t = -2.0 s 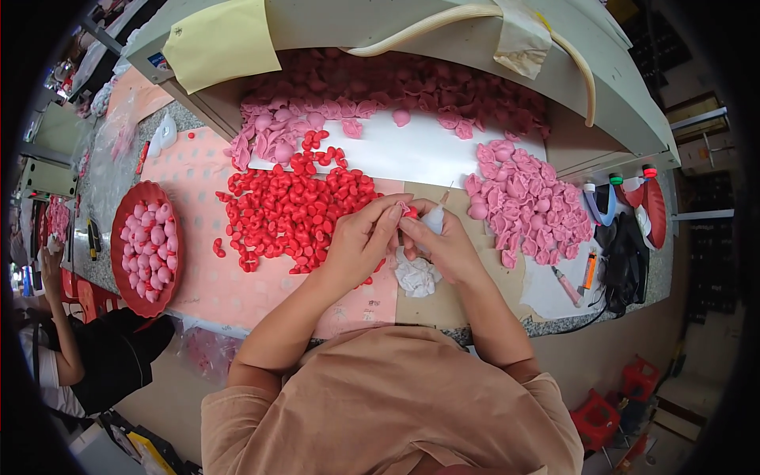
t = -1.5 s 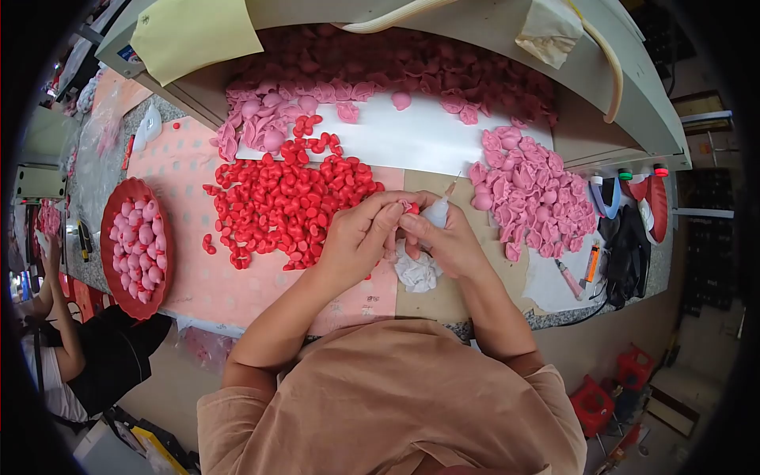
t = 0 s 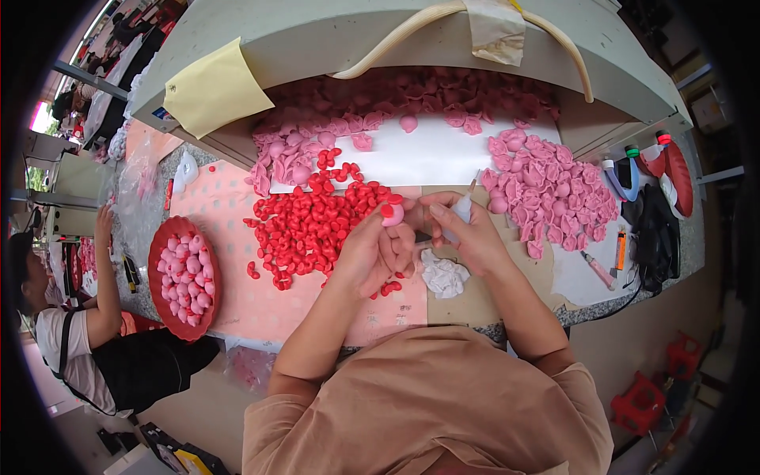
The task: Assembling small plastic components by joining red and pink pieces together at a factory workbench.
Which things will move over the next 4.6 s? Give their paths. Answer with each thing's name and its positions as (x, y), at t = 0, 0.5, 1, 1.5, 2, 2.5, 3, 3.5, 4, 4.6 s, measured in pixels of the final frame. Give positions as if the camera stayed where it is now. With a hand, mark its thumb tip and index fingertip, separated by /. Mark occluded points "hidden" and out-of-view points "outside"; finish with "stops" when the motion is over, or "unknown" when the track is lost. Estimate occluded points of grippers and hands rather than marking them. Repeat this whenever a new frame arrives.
small translucent glue bottle: (460, 213) (459, 215) (444, 231) (472, 203) (482, 208) (475, 210) (473, 210) (471, 216) stops
pink plastic half shell: (393, 215) (415, 206) (393, 199) (402, 204) (415, 214) stops
small red plastic piece: (387, 210) (426, 215) (384, 210) (388, 208) (402, 213) stops
left hand: (386, 209)/(409, 203) (416, 222)/(416, 191) (365, 193)/(383, 174) (377, 198)/(404, 187) (389, 204)/(415, 201) stops
right hand: (435, 210)/(424, 204) (433, 214)/(424, 207) (426, 226)/(415, 226) (461, 218)/(468, 202) (470, 213)/(484, 201) (461, 215)/(475, 206) (459, 217)/(472, 206) (454, 221)/(471, 206) stops

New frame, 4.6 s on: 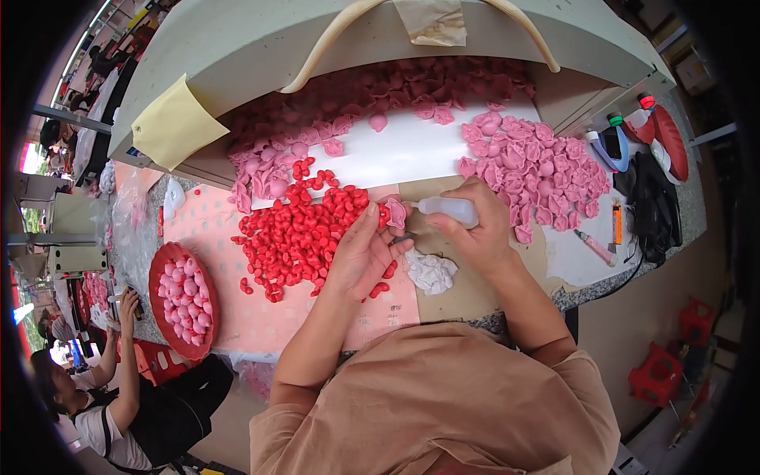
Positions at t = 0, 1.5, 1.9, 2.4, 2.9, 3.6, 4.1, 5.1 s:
small translucent glue bottle: (448, 209) (452, 209) (450, 210) (452, 210) (445, 215) (446, 215) (482, 194) (477, 219)
pink plastic half shell: (395, 213) (384, 195) (384, 195) (385, 194) (387, 194) (393, 199) (396, 200) (383, 197)
small red plastic piece: (384, 215) (381, 207) (381, 206) (383, 206) (386, 206) (387, 210) (390, 209) (373, 202)
left hand: (368, 205)/(394, 203) (365, 206)/(374, 183) (368, 207)/(375, 181) (368, 208)/(376, 182) (370, 209)/(376, 182) (371, 209)/(382, 186) (373, 206)/(387, 186) (355, 199)/(378, 185)
right hand: (430, 219)/(447, 200) (431, 218)/(452, 199) (429, 220)/(450, 199) (428, 220)/(450, 199) (422, 227)/(443, 204) (428, 224)/(447, 204) (468, 201)/(482, 187) (470, 219)/(478, 207)

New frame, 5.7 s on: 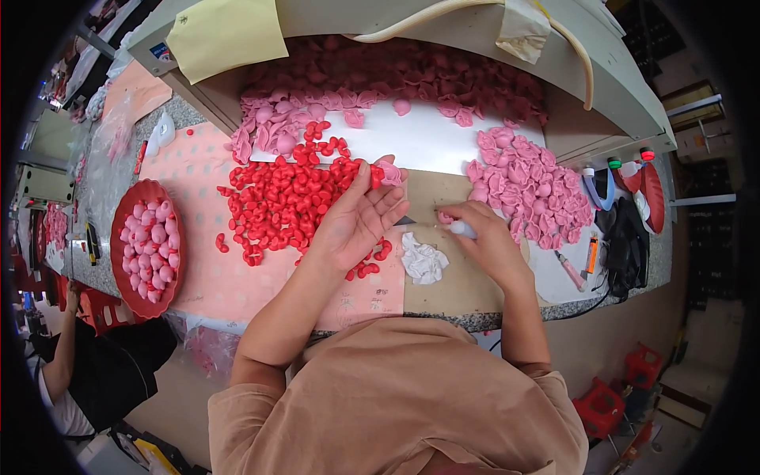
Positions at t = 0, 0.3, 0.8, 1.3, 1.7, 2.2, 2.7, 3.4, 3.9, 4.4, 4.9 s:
small translucent glue bottle: (462, 229) (462, 198) (458, 205) (462, 210) (452, 214) (460, 209) (451, 211) (453, 217) (441, 206) (452, 203) (449, 203)
pink plastic half shell: (389, 175) (387, 174) (393, 176) (412, 193) (412, 197) (422, 201) (422, 205) (416, 205) (394, 195) (409, 193) (414, 188)
small red plastic piece: (376, 177) (374, 175) (380, 177) (400, 195) (404, 200) (413, 202) (413, 207) hidden hidden hidden hidden
pink plastic half shell: (445, 216) (439, 207) (441, 199) (429, 195) (420, 199) (429, 200) (427, 203) (423, 204) (403, 197) (417, 188) (421, 185)
left hand: (360, 166)/(388, 160) (358, 165)/(388, 159) (363, 169)/(390, 165) (386, 185)/(408, 177) (393, 188)/(414, 179) (401, 195)/(417, 190) (405, 202)/(415, 197) (409, 215)/(413, 197) (374, 201)/(382, 183) (391, 194)/(400, 179) (394, 194)/(406, 181)
right hand: (451, 232)/(447, 213) (441, 208)/(442, 201) (443, 210)/(448, 191) (433, 208)/(436, 184) (421, 214)/(423, 186) (428, 213)/(431, 185) (426, 213)/(417, 198) (413, 223)/(431, 184) (411, 210)/(411, 185) (425, 204)/(418, 177) (420, 198)/(418, 168)

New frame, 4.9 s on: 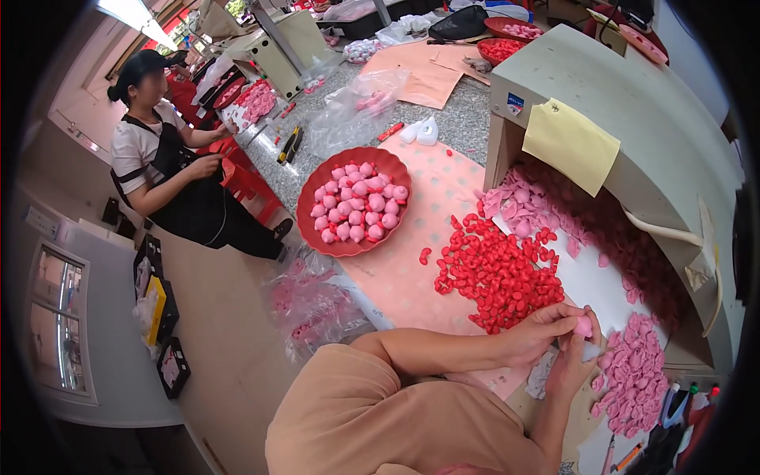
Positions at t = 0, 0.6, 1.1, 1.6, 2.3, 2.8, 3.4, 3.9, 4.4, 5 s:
pink plastic half shell: (579, 325) (567, 323) (569, 326) (565, 320) (569, 320) (571, 328) (571, 328) (568, 325) (568, 318) (573, 313)
pink plastic half shell: (585, 327) (574, 327) (574, 330) (569, 326) (572, 325) (575, 333) (574, 333) (572, 330) (572, 322) (576, 311)
left hand: (568, 321)/(580, 317) (556, 317)/(568, 312) (557, 319)/(568, 314) (552, 311)/(565, 308) (558, 314)/(570, 309) (556, 323)/(565, 316) unknown
right hand: (579, 334)/(588, 313) (562, 335)/(577, 313) (564, 338)/(578, 317) (569, 337)/(578, 323) (573, 337)/(579, 328) (568, 341)/(578, 325) (568, 339)/(577, 325) (568, 335)/(577, 322) (574, 333)/(578, 326) (586, 328)/(589, 317)

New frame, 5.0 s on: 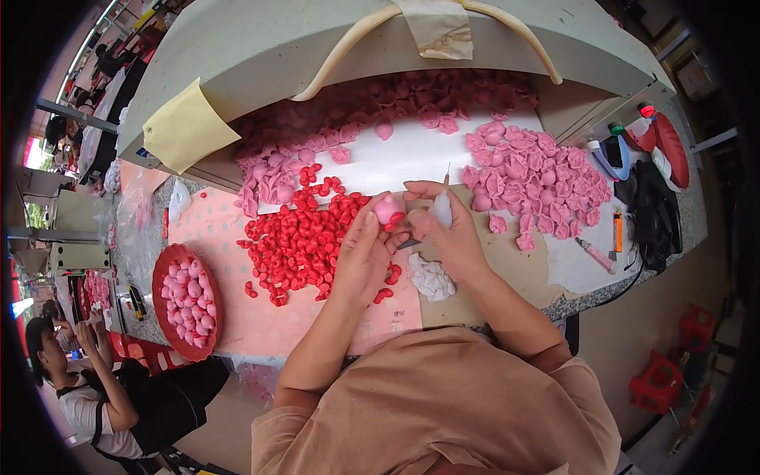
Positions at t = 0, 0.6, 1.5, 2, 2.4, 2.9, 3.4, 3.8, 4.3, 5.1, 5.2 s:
small translucent glue bottle: (442, 209) (434, 226) (475, 224) (470, 228) (455, 229) (429, 232) (424, 211) (431, 211) (431, 219) (417, 229) (417, 227)
pink plastic half shell: (386, 213) (396, 216) (183, 319) hidden hidden hidden hidden hidden hidden hidden hidden
pink plastic half shell: (387, 207) (397, 210) (183, 316) hidden hidden hidden hidden hidden hidden hidden hidden
pink plastic half shell: (384, 131) (384, 131) (384, 131) (384, 131) (355, 146) (318, 168) (358, 208) (381, 219) (370, 217) (380, 222) (382, 221)
small red plastic piece: hidden hidden hidden hidden hidden hidden (389, 210) (404, 206) (402, 203) (391, 226) (394, 225)
left hand: (372, 216)/(388, 199) (383, 222)/(393, 204) (184, 299)/(175, 297) (216, 252)/(207, 243) (390, 139)/(384, 123) (305, 172)/(313, 152) (348, 209)/(355, 193) (374, 218)/(382, 204) (361, 211)/(369, 203) (374, 228)/(369, 224) (375, 228)/(371, 224)
right hand: (412, 211)/(408, 197) (403, 234)/(405, 203) (464, 207)/(448, 190) (452, 221)/(445, 196) (431, 233)/(436, 196) (411, 234)/(412, 224) (397, 217)/(397, 207) (399, 213)/(403, 195) (397, 220)/(397, 194) (391, 235)/(387, 225) (391, 235)/(386, 225)

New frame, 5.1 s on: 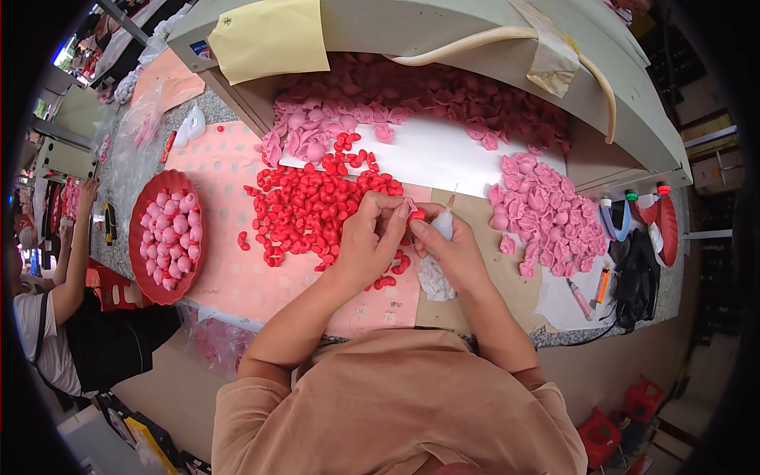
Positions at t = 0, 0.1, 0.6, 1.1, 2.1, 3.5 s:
small translucent glue bottle: (441, 226) (441, 224) (439, 227) (444, 228) (446, 222) (475, 215)
small red plastic piece: (417, 215) (420, 215) (421, 217) (425, 219) hidden (397, 205)
left hand: (403, 211)/(398, 207) (403, 212)/(398, 207) (407, 215)/(418, 206) (409, 216)/(425, 207) (415, 232)/(412, 192) (387, 191)/(413, 190)
right hand: (416, 224)/(411, 213) (415, 224)/(410, 213) (416, 224)/(410, 218) (419, 225)/(414, 219) (426, 213)/(417, 212) (470, 215)/(480, 209)

